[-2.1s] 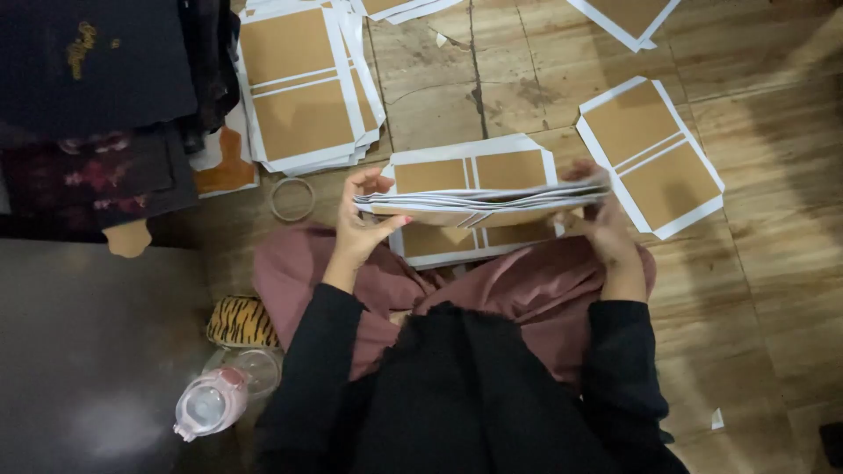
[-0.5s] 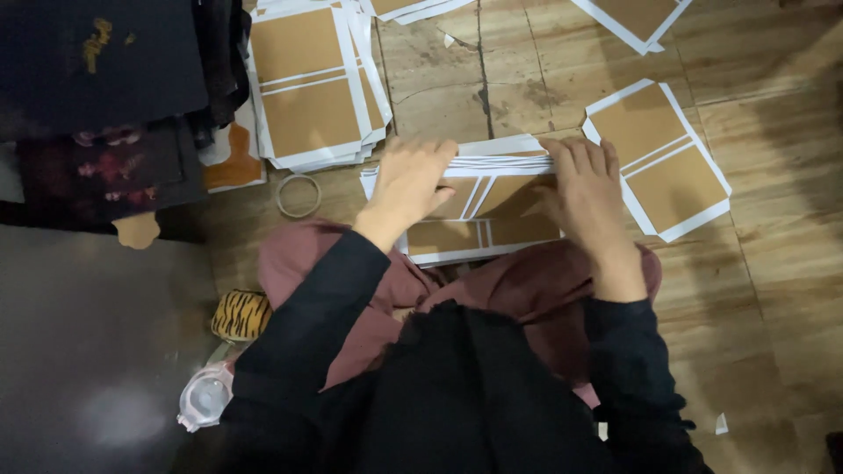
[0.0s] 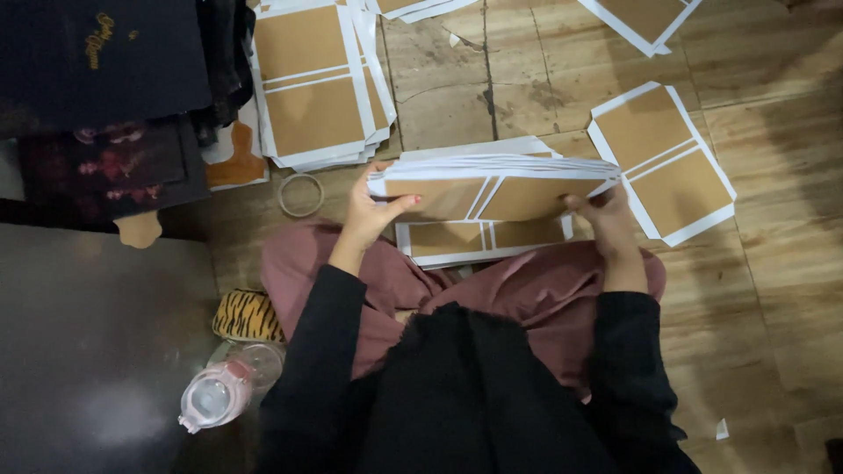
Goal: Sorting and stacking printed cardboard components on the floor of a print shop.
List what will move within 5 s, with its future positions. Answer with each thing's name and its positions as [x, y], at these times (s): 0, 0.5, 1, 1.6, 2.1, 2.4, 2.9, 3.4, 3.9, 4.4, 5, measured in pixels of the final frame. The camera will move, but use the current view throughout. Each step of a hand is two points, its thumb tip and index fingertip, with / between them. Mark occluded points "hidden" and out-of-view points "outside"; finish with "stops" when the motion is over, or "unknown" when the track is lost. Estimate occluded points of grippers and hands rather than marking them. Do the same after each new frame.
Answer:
bundle of brown and white cardboard covers: [489, 187] [491, 171] [475, 198] [475, 198] hidden hidden hidden hidden hidden hidden hidden
thin bunch of brown and white cardboard covers: [421, 7] [421, 7] [421, 7] [421, 7] [421, 7] [421, 7] outside outside outside outside [413, 128]
left hand: [424, 203]/[401, 172] [409, 199]/[396, 185] [411, 216]/[389, 199] [416, 216]/[384, 189] [380, 147]/[372, 135] [378, 136]/[386, 128] [374, 125]/[384, 125] [372, 124]/[381, 121] [371, 127]/[379, 124] [333, 109]/[379, 111] [412, 183]/[409, 175]
right hand: [564, 207]/[589, 172] [574, 197]/[590, 170] [546, 203]/[571, 182] [548, 201]/[568, 180] [513, 124]/[511, 93] [453, 20]/outside outside outside outside [454, 68]/[448, 60] [545, 168]/[571, 125]

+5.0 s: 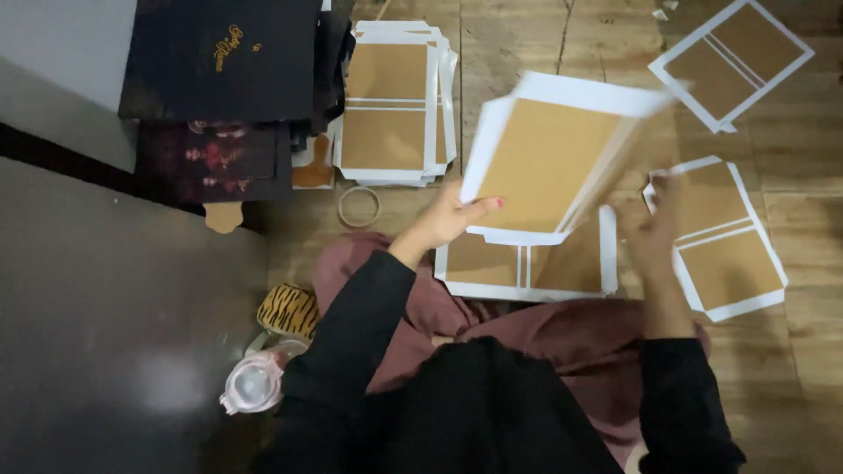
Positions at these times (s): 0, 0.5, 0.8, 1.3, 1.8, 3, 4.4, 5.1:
thick stack of brown and white cardboard covers: [526, 263] [526, 263] [526, 263] [526, 263] [526, 263] [538, 234] stops
thin bunch of brown and white cardboard covers: [560, 161] [617, 227] [619, 241] [555, 223] [554, 213] [539, 232] hidden hidden
left hand: [497, 205]/[495, 198] [504, 254]/[512, 244] [509, 259]/[512, 256] [477, 237]/[464, 210] [477, 225]/[459, 199] [482, 225]/[453, 217] [471, 225]/[446, 223] [463, 238]/[449, 223]
right hand: [621, 212]/[656, 176] [674, 243]/[741, 172] [705, 258]/[703, 190] [616, 264]/[642, 230] [626, 249]/[646, 228] [602, 225]/[618, 241] [641, 208]/[693, 194] outside

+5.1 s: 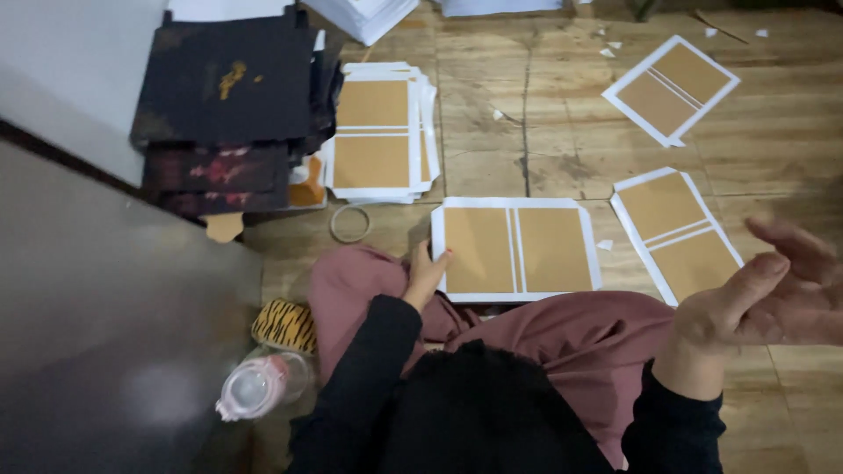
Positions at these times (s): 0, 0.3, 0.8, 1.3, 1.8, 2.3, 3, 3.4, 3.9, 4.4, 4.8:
right hand: [788, 260]/outside [767, 260]/outside [650, 217]/[784, 209] [727, 269]/[812, 287] [619, 205]/[644, 175] [563, 250]/[585, 263] [572, 236]/[606, 210] outside/[835, 270] [823, 295]/[799, 249] [820, 316]/[797, 245] [807, 301]/[766, 253]

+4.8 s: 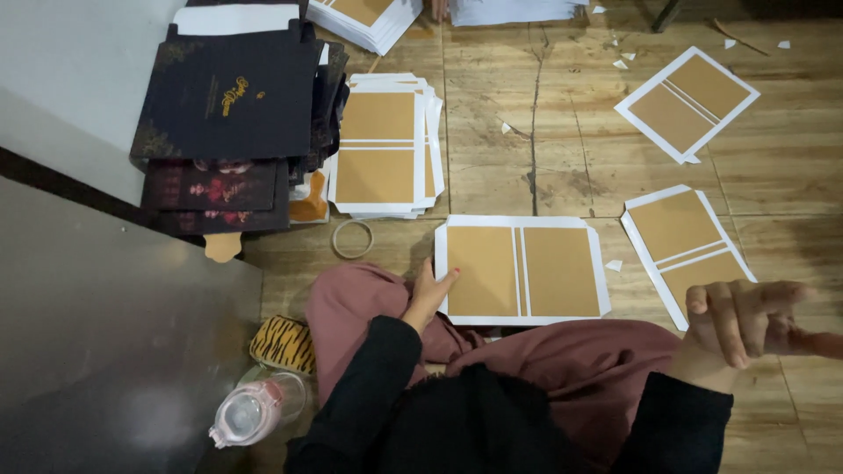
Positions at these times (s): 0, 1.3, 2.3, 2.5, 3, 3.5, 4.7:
left hand: [455, 274]/[439, 259] [462, 268]/[439, 258] [466, 269]/[436, 262] [464, 268]/[441, 259] [436, 237]/[434, 253] [431, 248]/[427, 263] [447, 247]/[434, 263]
right hand: [842, 345]/[798, 294] [755, 181]/[696, 178] [584, 248]/[606, 256] [578, 253]/[601, 260] [598, 244]/[606, 273] [601, 236]/[605, 271] [599, 237]/[597, 270]

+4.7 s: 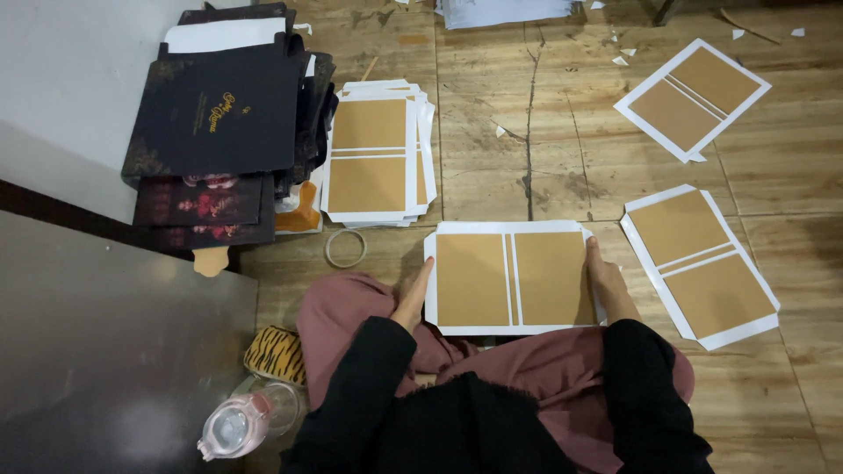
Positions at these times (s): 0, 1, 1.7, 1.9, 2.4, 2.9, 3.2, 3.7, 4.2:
thick stack of brown and white cardboard covers: [511, 278] [502, 294] [510, 277] [505, 252] [500, 250] stops
left hand: [437, 251]/[427, 265] [456, 282]/[422, 285] [457, 287]/[438, 271] [446, 287]/[417, 248] [432, 287]/[417, 208] [490, 284]/[495, 207] [490, 282]/[495, 216] [435, 271]/[420, 204] [442, 275]/[408, 203]
right hand: [593, 236]/[594, 269] [566, 262]/[588, 271] [573, 271]/[601, 255] [571, 285]/[607, 250] [561, 299]/[587, 245] [561, 291]/[613, 211] [494, 284]/[531, 206] [559, 276]/[589, 216] [553, 278]/[590, 218]

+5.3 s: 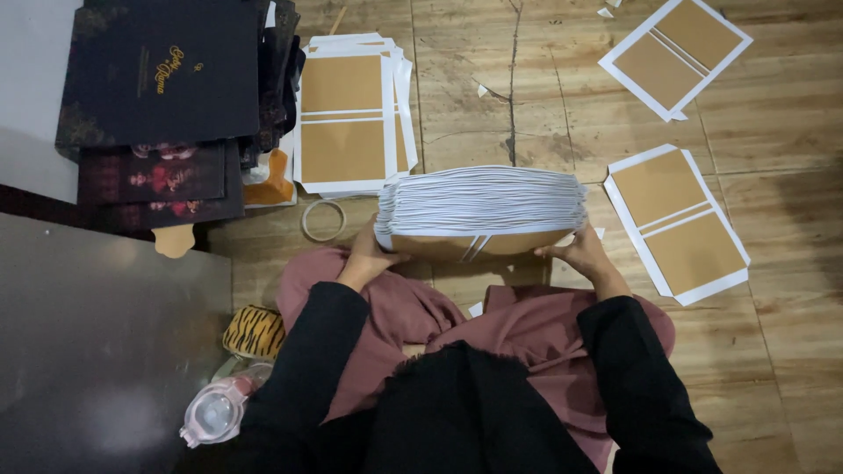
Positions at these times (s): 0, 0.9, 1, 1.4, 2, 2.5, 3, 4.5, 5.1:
thick stack of brown and white cardboard covers: [479, 213] [478, 217] [477, 215] [473, 226] [483, 238] stops
left hand: [414, 260]/[394, 218] [419, 265]/[398, 215] [419, 264]/[397, 215] [408, 253]/[390, 234] [441, 234]/[411, 249] [440, 237]/[410, 250] stops
right hand: [538, 258]/[558, 210] [543, 261]/[549, 218] [543, 261]/[549, 217] [544, 248]/[553, 214] [541, 229]/[559, 225] stops

